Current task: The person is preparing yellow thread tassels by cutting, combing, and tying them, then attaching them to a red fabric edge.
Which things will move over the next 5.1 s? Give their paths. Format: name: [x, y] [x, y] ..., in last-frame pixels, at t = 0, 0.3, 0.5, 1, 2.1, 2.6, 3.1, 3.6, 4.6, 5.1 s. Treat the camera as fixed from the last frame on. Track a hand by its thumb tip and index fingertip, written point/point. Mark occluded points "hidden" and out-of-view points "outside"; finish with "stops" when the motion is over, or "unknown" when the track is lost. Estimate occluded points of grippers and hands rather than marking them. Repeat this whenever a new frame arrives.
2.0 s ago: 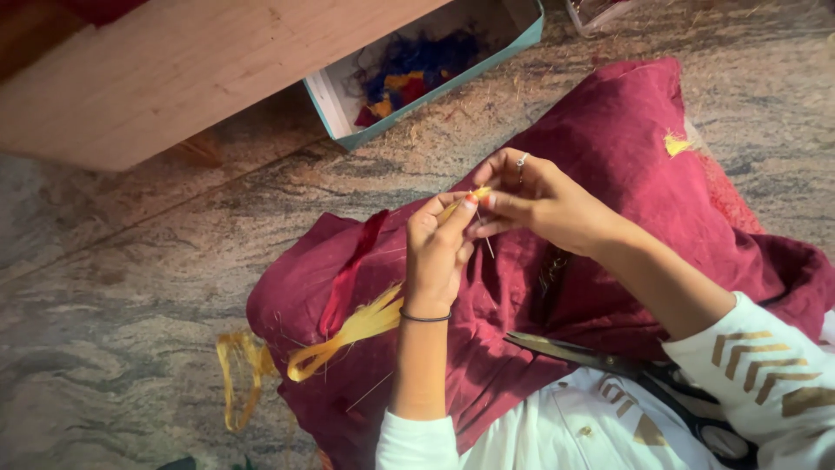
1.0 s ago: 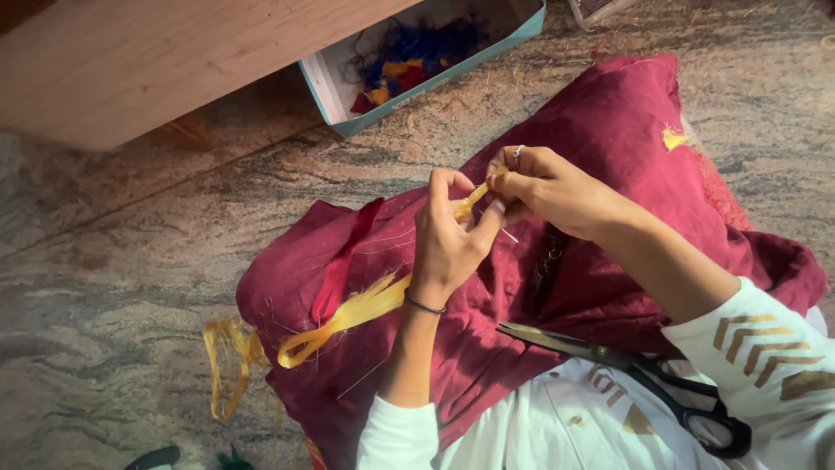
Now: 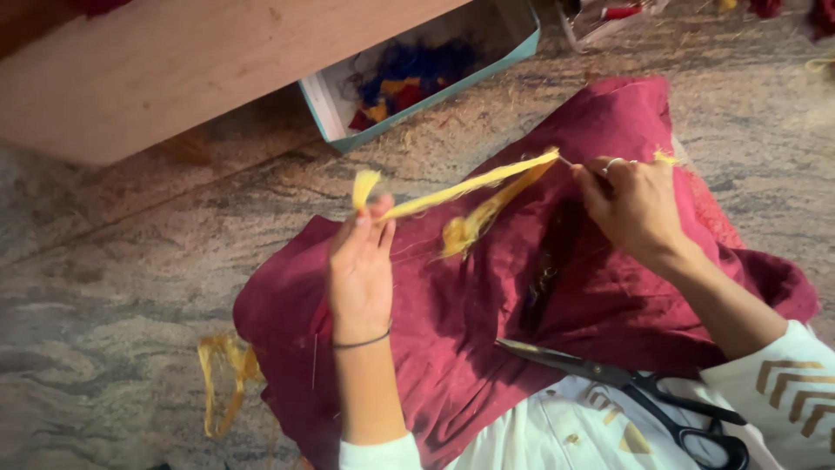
long yellow thread bundle: [485, 185] [478, 207] [494, 203] [501, 204] [465, 211] [460, 208] [474, 196] outside [606, 178] [613, 170]
sewing needle: [566, 161] [589, 175] [610, 166] [534, 240] hidden [417, 209] [478, 103] outside [544, 242] [539, 237]
brown comb: [548, 268] [548, 268] [548, 268] [548, 268] [548, 268] [548, 268] [548, 268] [562, 271] [655, 147] [648, 156]
left hand: [363, 222]/[374, 211] [385, 238]/[393, 233] [411, 226]/[404, 218] [511, 246]/[515, 233] [422, 220]/[426, 213] [424, 222]/[431, 213] [466, 139]/[475, 137] outside [550, 251]/[565, 236] [540, 246]/[552, 232]
right hand: [574, 173]/[582, 180] [600, 187]/[609, 192] [619, 182]/[628, 193] [582, 210]/[579, 193] [643, 168]/[636, 164] [475, 77]/[467, 43] [613, 205]/[604, 179] [558, 313]/[554, 303] [665, 151]/[674, 151] [677, 176]/[667, 168]

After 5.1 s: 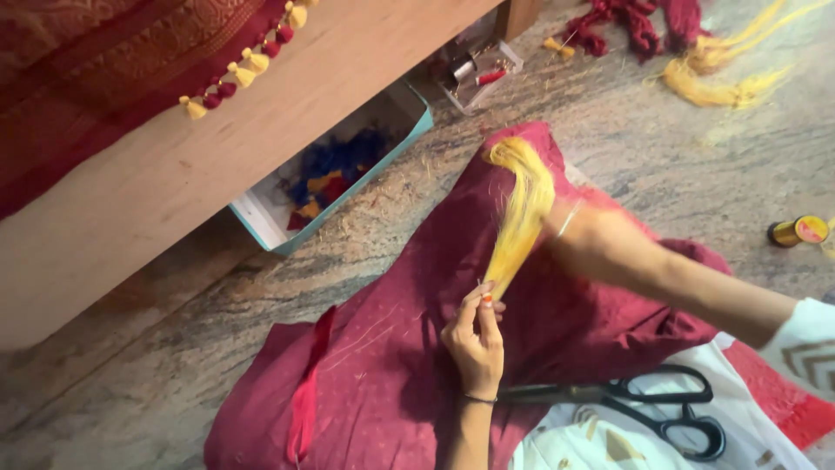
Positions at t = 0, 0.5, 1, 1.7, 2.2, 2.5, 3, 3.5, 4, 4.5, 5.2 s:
long yellow thread bundle: [523, 213] [512, 219] [509, 223] [508, 228] [507, 230] [504, 234] [500, 228] [511, 233] [511, 224] stops
brown comb: [548, 193] [544, 203] [558, 162] [563, 148] [567, 138] [554, 147] [573, 155] [594, 164] [510, 269] [510, 254] [511, 235]
left hand: [484, 297]/[491, 280] [474, 290]/[471, 270] [465, 298]/[462, 285] [460, 303]/[457, 288] [463, 308]/[459, 295] [459, 307]/[454, 292] [455, 303]/[451, 289] [459, 307]/[455, 293] stops
right hand: [577, 204]/[568, 199] [560, 208]/[552, 198] [565, 182]/[565, 171] [569, 183]/[544, 161] [561, 171]/[535, 152] [552, 181]/[520, 152] [539, 231]/[502, 188] [592, 166]/[574, 153] [534, 268]/[512, 255] [566, 209]/[545, 194] [536, 240]/[517, 224]

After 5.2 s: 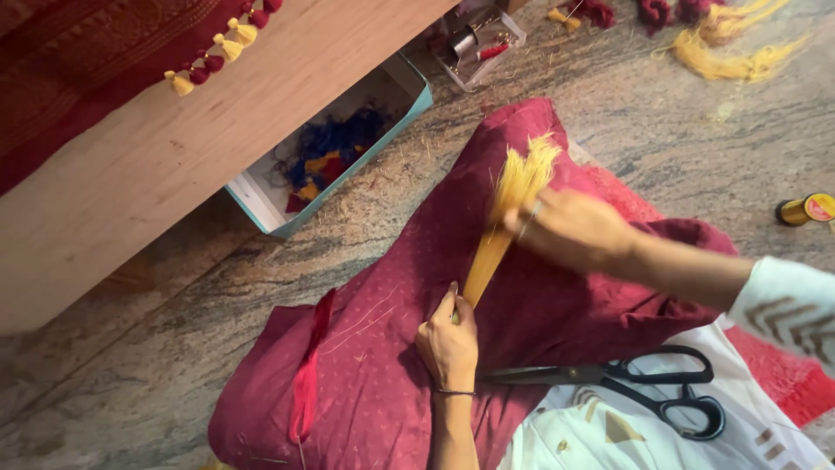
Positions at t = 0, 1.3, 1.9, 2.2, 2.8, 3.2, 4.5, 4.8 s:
long yellow thread bundle: [505, 211] [505, 224] [502, 226] [502, 219] [497, 221] [499, 224] stops
brown comb: [509, 225] [556, 117] [545, 132] [505, 256] [511, 223] [556, 128] [555, 123] [543, 131]
left hand: [458, 296]/[455, 285] [462, 305]/[457, 291] [461, 307]/[456, 292] [459, 313]/[452, 290] stops
right hand: [534, 229]/[515, 213] [564, 137]/[558, 126] [557, 150]/[548, 132] [545, 233]/[512, 223] [540, 233]/[510, 219] [564, 143]/[564, 125] [562, 150]/[545, 127] [562, 148]/[545, 125]

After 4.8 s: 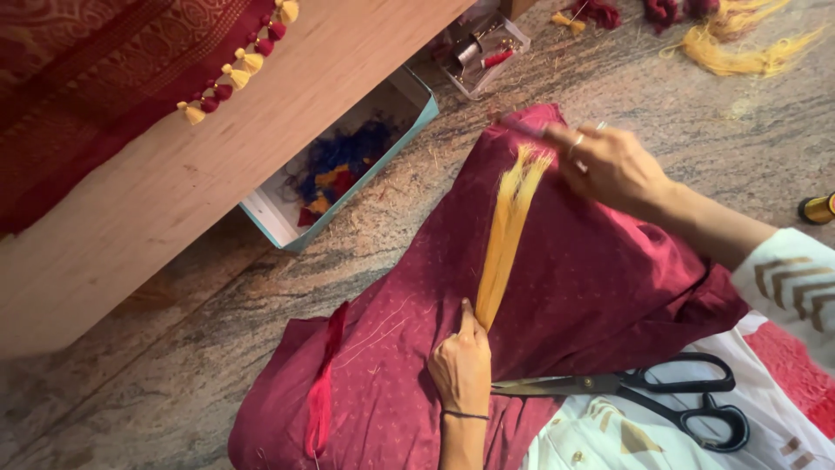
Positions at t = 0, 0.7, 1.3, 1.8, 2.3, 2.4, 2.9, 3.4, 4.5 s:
brown comb: [545, 136] [554, 132] [559, 147] [567, 140] [571, 141] [576, 134] [572, 155] hidden [603, 146]
right hand: [566, 152]/[547, 129] [571, 164]/[551, 156] [579, 173]/[559, 149] [581, 170]/[569, 146] [584, 171]/[575, 151] [590, 166]/[579, 146] [593, 175]/[573, 157] [572, 205]/[552, 187] [595, 148]/[584, 145]

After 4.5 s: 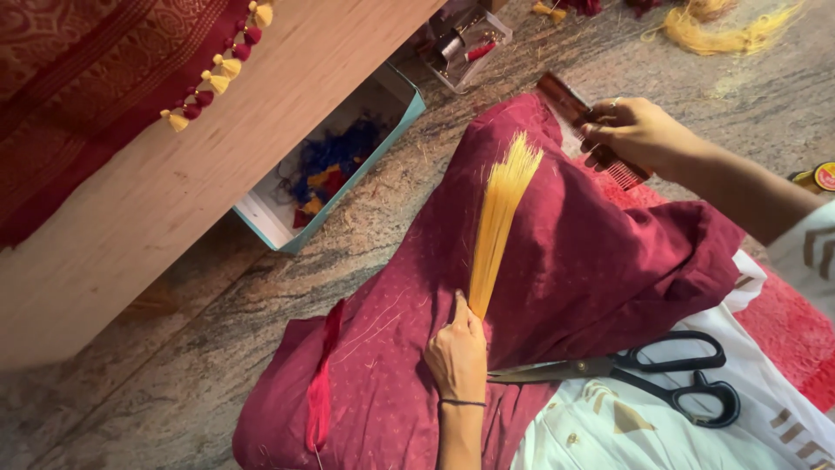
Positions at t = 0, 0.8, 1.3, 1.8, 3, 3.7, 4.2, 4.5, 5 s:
long yellow thread bundle: [497, 221] [498, 220] [494, 224] [503, 217] [383, 269] [361, 280] [294, 165] [320, 122] [328, 213]
sewing needle: hidden hidden hidden hidden [295, 193] [231, 147] [210, 26] outside [241, 110]
brown comb: [591, 131] [554, 132] [541, 171] [596, 114] [513, 332] stops
left hand: [467, 312]/[458, 291] [468, 311]/[459, 291] [466, 309]/[458, 290] [468, 305]/[461, 287] [330, 239]/[341, 225] [381, 246]/[367, 199] [437, 255]/[444, 251] [356, 248]/[355, 244] [186, 179]/[195, 168]
right hand: [584, 132]/[573, 131] [566, 140]/[554, 119] [575, 186]/[544, 167] [610, 136]/[599, 123] [270, 194]/[273, 194] [205, 150]/[215, 155] outside outside [275, 197]/[265, 189]

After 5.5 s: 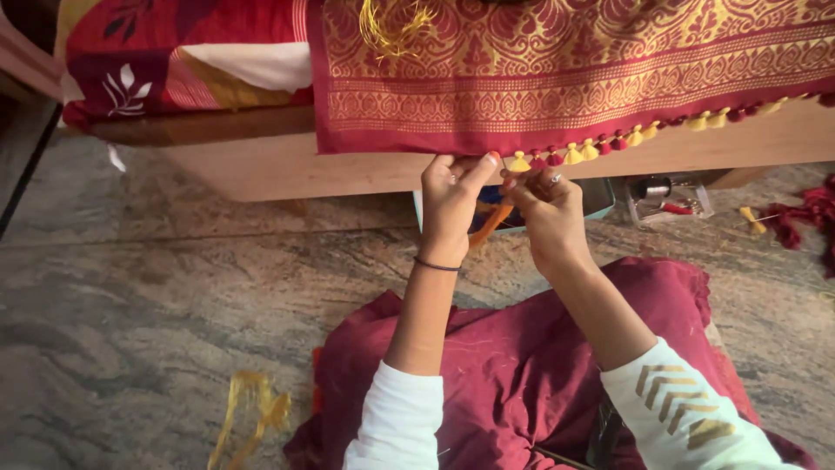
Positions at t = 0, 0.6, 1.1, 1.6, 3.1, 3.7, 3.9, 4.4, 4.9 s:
long yellow thread bundle: [491, 225] [516, 226] [513, 240] [514, 227] [507, 224] [505, 255] [509, 250] [507, 192] [508, 223]
sewing needle: [504, 167] [501, 169] [506, 171] [502, 164] hidden hidden hidden hidden [509, 139]
left hand: [491, 155]/[487, 153] [486, 159]/[485, 157] [488, 160]/[489, 157] [490, 160]/[489, 173] [490, 140]/[506, 148] [498, 127]/[497, 177] [495, 128]/[496, 179] [523, 169]/[520, 151] [501, 162]/[516, 162]
right hand: [510, 185]/[511, 182] [507, 184]/[506, 179] [512, 184]/[510, 179] [508, 187]/[507, 182] [518, 157]/[513, 148] [523, 159]/[521, 162] [522, 161]/[519, 163] [539, 156]/[539, 150] [514, 124]/[513, 118]

